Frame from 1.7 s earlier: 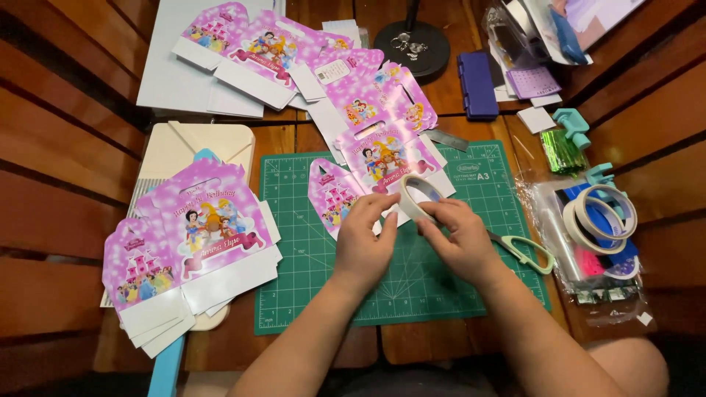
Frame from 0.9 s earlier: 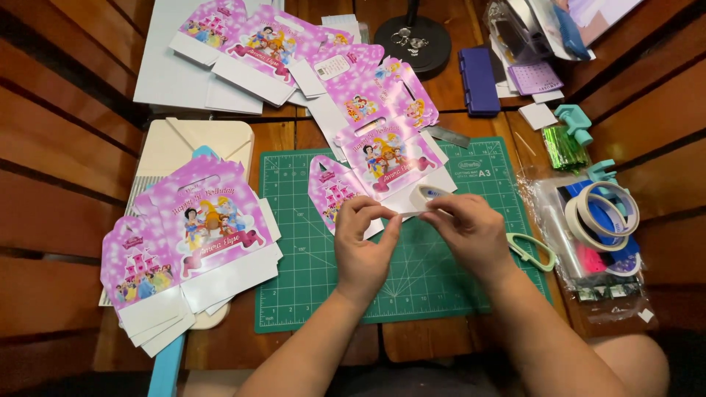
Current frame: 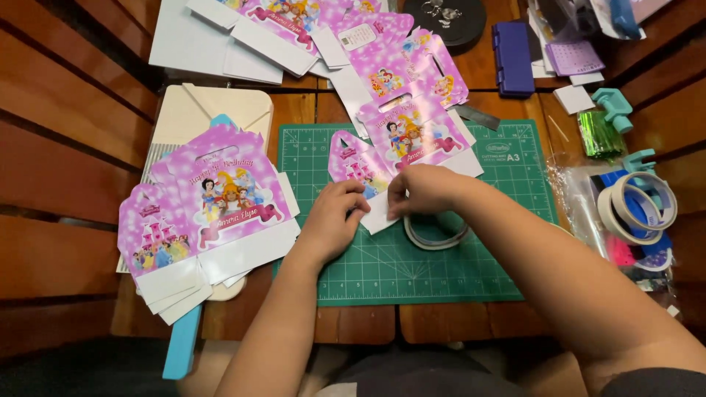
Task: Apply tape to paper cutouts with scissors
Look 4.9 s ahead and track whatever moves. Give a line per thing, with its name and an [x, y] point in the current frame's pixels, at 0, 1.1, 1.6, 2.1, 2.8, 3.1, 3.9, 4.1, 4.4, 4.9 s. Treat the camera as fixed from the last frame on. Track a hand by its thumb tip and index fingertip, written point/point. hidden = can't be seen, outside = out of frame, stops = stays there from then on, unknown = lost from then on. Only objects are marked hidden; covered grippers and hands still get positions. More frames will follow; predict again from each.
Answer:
white tape roll: [436, 224] [429, 221] [429, 221] [428, 221] [424, 222] [425, 222] [424, 224] [425, 227] [428, 224] [433, 193]
left hand: [363, 213]/[365, 213] [368, 222]/[366, 213] [369, 223]/[366, 212] [370, 228]/[365, 213] [371, 229]/[366, 213] [370, 229]/[366, 213] [371, 229]/[366, 213] [372, 228]/[366, 213] [382, 222]/[367, 210] [390, 217]/[372, 205]
right hand: [389, 219]/[399, 213] [385, 214]/[391, 208] [384, 214]/[389, 207] [384, 215]/[390, 208] [385, 215]/[389, 207] [386, 214]/[389, 207] [385, 215]/[389, 206] [385, 215]/[388, 205] [387, 201]/[391, 191] [407, 182]/[412, 173]

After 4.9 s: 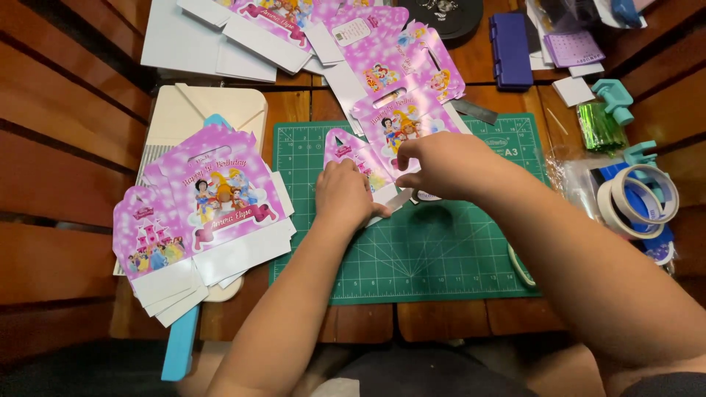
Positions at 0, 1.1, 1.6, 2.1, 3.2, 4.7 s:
white tape roll: [428, 190] [424, 191] [407, 193] hidden [409, 169] [405, 157]
green-handled scissors: [518, 262] [518, 262] [518, 262] [518, 262] [515, 230] [438, 224]
pink princess box cutout with name banner: [394, 149] [394, 149] [393, 141] [395, 138] [413, 129] [413, 129]
left hand: [386, 215]/[367, 203] [405, 206]/[368, 182] [368, 224]/[363, 201] [383, 203]/[384, 196] [404, 193]/[397, 180] [394, 181]/[385, 173]
right hand: [401, 180]/[406, 170] [398, 178]/[406, 167] [391, 179]/[392, 170] [384, 196]/[380, 181] [524, 259]/[529, 229] [445, 248]/[447, 217]

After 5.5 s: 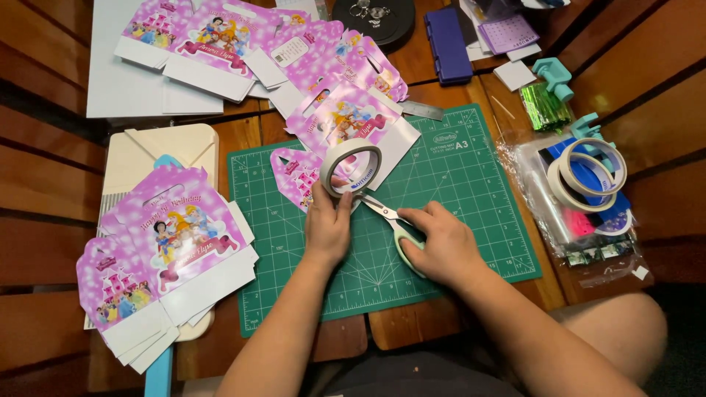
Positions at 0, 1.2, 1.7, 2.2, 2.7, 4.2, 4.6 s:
white tape roll: [352, 168] [347, 169] [348, 171] [347, 168] [355, 165] [290, 161] [301, 160]
green-handled scissors: [397, 225] [395, 225] [396, 226] [394, 223] [395, 222] [467, 194] [471, 212]
left hand: [345, 195]/[336, 187] [340, 197]/[319, 177] [340, 196]/[322, 178] [343, 195]/[325, 176] [351, 195]/[336, 180] [295, 184]/[285, 173] [303, 185]/[293, 174]
right hand: [405, 243]/[400, 214] [403, 245]/[399, 215] [402, 248]/[401, 217] [403, 245]/[399, 215] [403, 244]/[398, 214] [465, 216]/[472, 192] [343, 238]/[345, 204]

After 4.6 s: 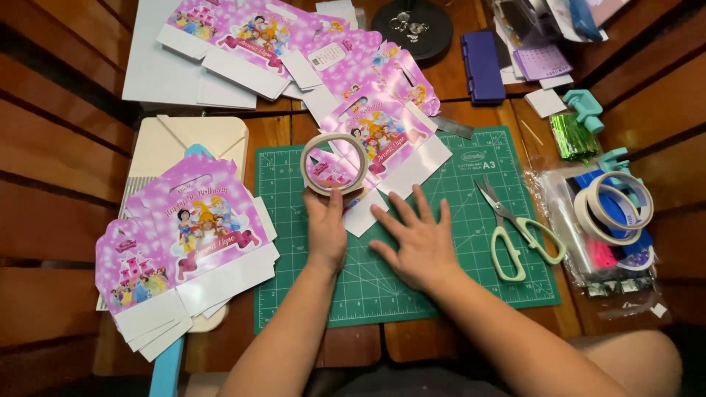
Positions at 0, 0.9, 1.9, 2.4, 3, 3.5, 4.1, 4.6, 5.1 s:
white tape roll: [334, 164] [340, 165] [351, 170] [352, 167] [353, 168] [454, 185] [436, 191] [431, 190] [431, 189]
pink princess box cutout with name banner: [373, 158] [374, 152] outside [166, 223] [176, 225] stops
left hand: [334, 189]/[323, 177] [340, 194]/[325, 176] [346, 195]/[344, 191] [346, 192]/[342, 186] [348, 196]/[357, 188] [397, 189]/[393, 197] [322, 86]/[290, 52] [320, 85]/[287, 50] [320, 82]/[288, 55]
right hand: [368, 245]/[372, 212] [413, 147]/[431, 143] [551, 35]/outside [230, 233]/[244, 211] [380, 210]/[414, 165] [435, 216]/[431, 203] [421, 220]/[418, 205] stops

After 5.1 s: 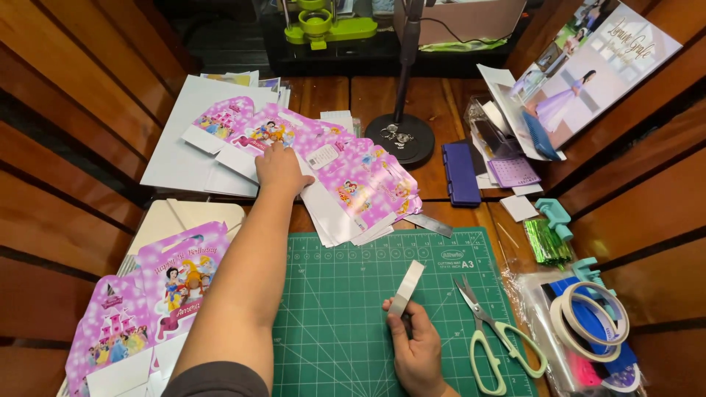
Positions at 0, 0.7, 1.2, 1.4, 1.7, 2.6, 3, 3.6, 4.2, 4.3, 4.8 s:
white tape roll: [406, 289] [407, 289] [408, 289] [413, 290] [456, 318] [396, 327] [390, 333] [411, 306] [403, 349] [399, 343] [398, 332]
pink princess box cutout with QR label: [347, 185] [350, 183] [349, 188] [346, 186] [348, 181] [358, 270] stops
left hand: [314, 179]/[289, 156] [332, 176]/[301, 149] [319, 153]/[309, 140] [297, 139]/[302, 128] [288, 239]/[285, 221] [324, 318]/[310, 294] [360, 345]/[346, 329] [360, 334]/[350, 335] [334, 334]/[335, 332] stops
right hand: [392, 318]/[390, 302] [393, 317]/[389, 304] [394, 316]/[390, 304] [400, 317]/[398, 303] [440, 348]/[436, 333] [400, 356]/[393, 330] [378, 367]/[373, 341] [392, 330]/[392, 310] [362, 352]/[375, 346] [355, 341]/[367, 332] [354, 330]/[360, 320]

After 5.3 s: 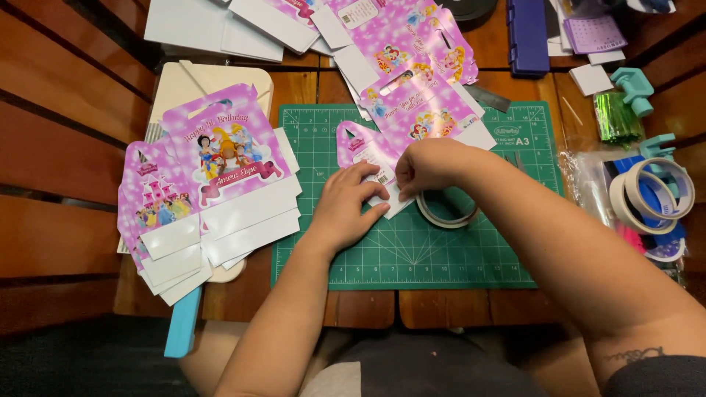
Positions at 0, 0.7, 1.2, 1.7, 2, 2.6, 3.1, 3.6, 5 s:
white tape roll: [448, 203] [446, 204] [447, 205] [447, 206] [446, 207] [444, 209] [442, 209] [454, 198] [448, 178]
left hand: [388, 209]/[385, 200] [390, 215]/[385, 201] [392, 218]/[385, 200] [391, 218]/[385, 200] [391, 217]/[386, 200] [391, 217]/[385, 200] [393, 212]/[383, 196] [391, 214]/[397, 199] [415, 202]/[408, 177]
right hand: [401, 201]/[408, 192] [401, 202]/[407, 192] [403, 204]/[410, 192] [403, 204]/[408, 193] [403, 203]/[408, 193] [403, 202]/[408, 191] [404, 200]/[407, 183] [411, 192]/[420, 181] [445, 178]/[433, 161]

